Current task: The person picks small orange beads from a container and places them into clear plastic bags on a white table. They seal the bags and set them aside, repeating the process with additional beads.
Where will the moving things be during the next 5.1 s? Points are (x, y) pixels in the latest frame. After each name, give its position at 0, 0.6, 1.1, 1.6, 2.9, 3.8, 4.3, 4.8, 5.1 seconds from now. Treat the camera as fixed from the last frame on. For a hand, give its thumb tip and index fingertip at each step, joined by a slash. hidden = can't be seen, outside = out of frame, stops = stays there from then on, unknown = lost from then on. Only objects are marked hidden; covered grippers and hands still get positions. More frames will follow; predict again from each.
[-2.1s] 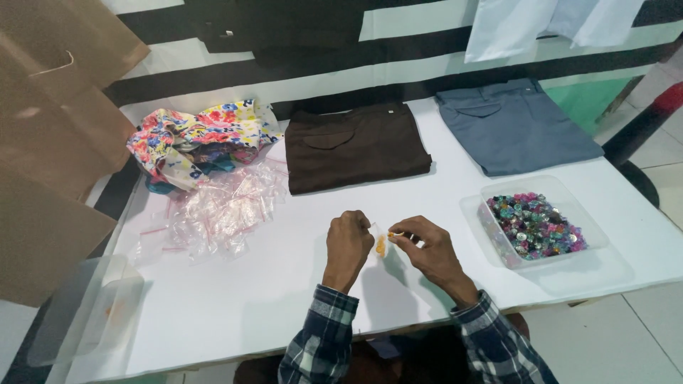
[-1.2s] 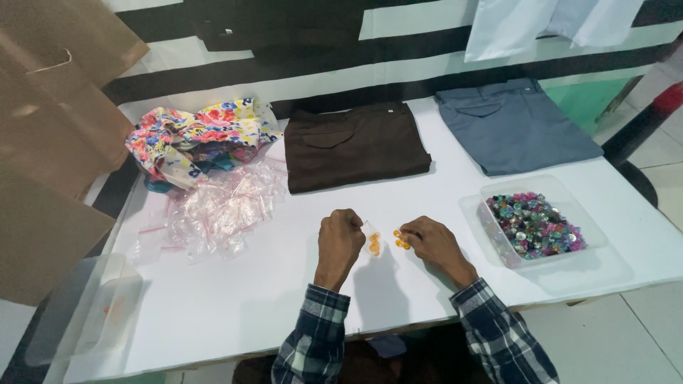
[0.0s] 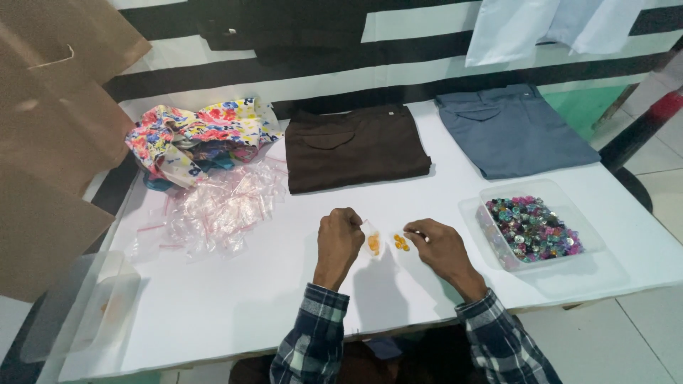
right hand: (409, 234)/(405, 228) (393, 240)/(395, 230) (376, 241)/(368, 236) (405, 231)/(401, 226) (403, 234)/(400, 227) (373, 238)/(368, 226) (392, 242)/(390, 236) (370, 241)/(369, 234) (388, 229)/(379, 218)

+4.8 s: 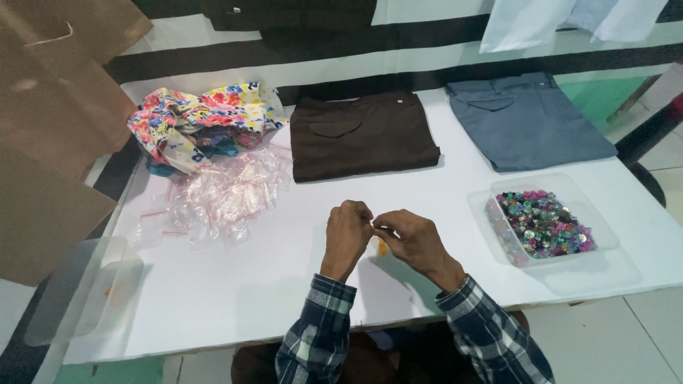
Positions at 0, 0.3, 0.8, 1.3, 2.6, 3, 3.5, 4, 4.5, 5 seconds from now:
small clear zip bag with orange beads: (382, 244) (382, 240) (387, 235) (381, 232) (377, 237) (375, 237) (373, 237) (370, 233) (369, 225) (369, 222)
left hand: (361, 221)/(370, 218) (359, 223)/(368, 218) (375, 220)/(378, 212) (381, 226)/(377, 214) (378, 221)/(378, 217) (377, 224)/(379, 218) (374, 219)/(376, 213) (372, 217)/(374, 212) (373, 226)/(368, 205) (359, 214)/(360, 210)
right hand: (375, 233)/(374, 225) (394, 220)/(386, 210) (383, 228)/(381, 219) (378, 223)/(378, 210) (379, 220)/(375, 216) (376, 220)/(374, 215) (375, 218)/(374, 215) (372, 214)/(370, 211) (371, 209)/(367, 205) (370, 218)/(374, 198)

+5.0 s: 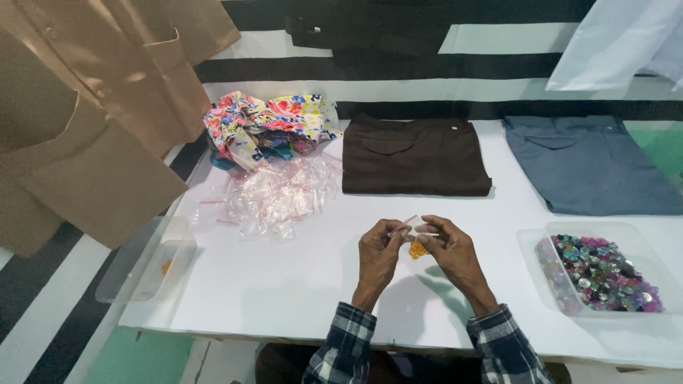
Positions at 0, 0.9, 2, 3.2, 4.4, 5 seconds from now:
small clear zip bag with orange beads: (415, 241) (411, 237) (199, 266) (136, 276) (142, 281) hidden
left hand: (406, 231)/(407, 228) (404, 227)/(402, 226) (201, 268)/(205, 264) (135, 284)/(125, 293) (350, 266)/(337, 254) (551, 263)/(556, 253)
right hand: (417, 237)/(422, 218) (418, 242)/(418, 231) (230, 248)/(235, 237) (164, 250)/(159, 248) (376, 233)/(379, 220) (596, 256)/(593, 242)

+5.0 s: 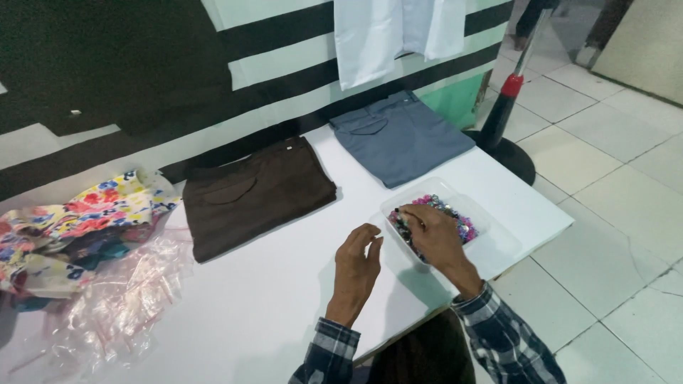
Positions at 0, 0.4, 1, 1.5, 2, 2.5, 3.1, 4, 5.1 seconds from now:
left hand: (379, 238)/(379, 229) (417, 229)/(423, 217) (409, 229)/(415, 211) (409, 223)/(411, 209) (407, 219)/(413, 207) (416, 222)/(416, 198) (427, 218)/(424, 209) (412, 218)/(417, 212) (402, 213)/(405, 208)
right hand: (405, 215)/(400, 205) (444, 211)/(440, 205) (430, 211)/(425, 210) (426, 205)/(420, 207) (429, 200)/(420, 200) (431, 200)/(424, 190) (424, 209)/(416, 196) (452, 213)/(448, 213) (435, 202)/(426, 199)

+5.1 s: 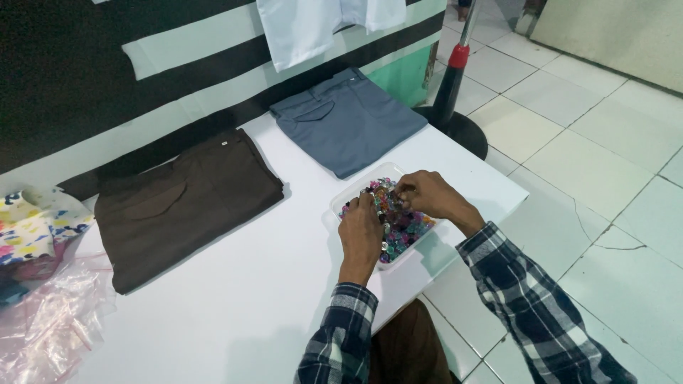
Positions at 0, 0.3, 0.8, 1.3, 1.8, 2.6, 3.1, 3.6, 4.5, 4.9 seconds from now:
left hand: (370, 211)/(373, 204) (369, 214)/(372, 206) (365, 212)/(368, 204) (367, 202)/(376, 194) (373, 203)/(381, 201) (383, 185)/(384, 182) (383, 190)/(389, 188) (387, 189)/(393, 192) (389, 200)/(390, 196) (378, 200)/(382, 199)
right hand: (405, 196)/(395, 193) (403, 203)/(394, 199) (396, 201)/(386, 200) (395, 200)/(383, 197) (398, 199)/(384, 195) (391, 190)/(385, 181) (392, 192)/(387, 184) (398, 192)/(392, 185) (412, 201)/(407, 198) (396, 192)/(398, 191)

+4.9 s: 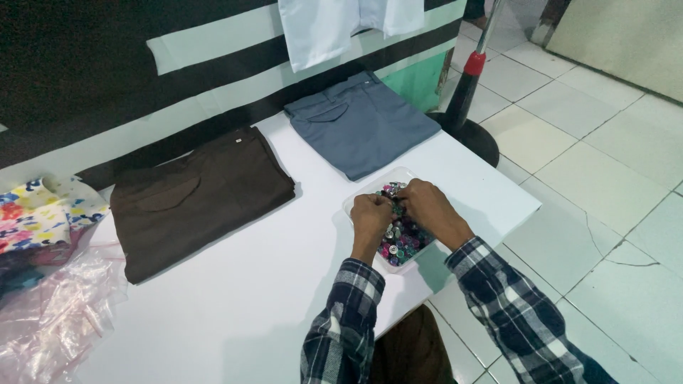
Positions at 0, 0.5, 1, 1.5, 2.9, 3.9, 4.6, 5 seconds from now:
handful of orange beads: hidden (396, 200) (397, 199) (393, 196) (398, 199) (398, 199) (383, 194) (308, 223)
left hand: (385, 206)/(389, 205) (388, 196)/(391, 195) (395, 193)/(398, 194) (389, 193)/(392, 188) (390, 189)/(394, 189) (391, 191)/(396, 189) (381, 198)/(384, 187) (306, 231)/(307, 215)
right hand: (404, 199)/(405, 198) (395, 198)/(392, 189) (398, 197)/(393, 186) (402, 190)/(396, 183) (413, 164)/(401, 186) (407, 186)/(400, 188) (385, 199)/(382, 185) (313, 227)/(308, 213)

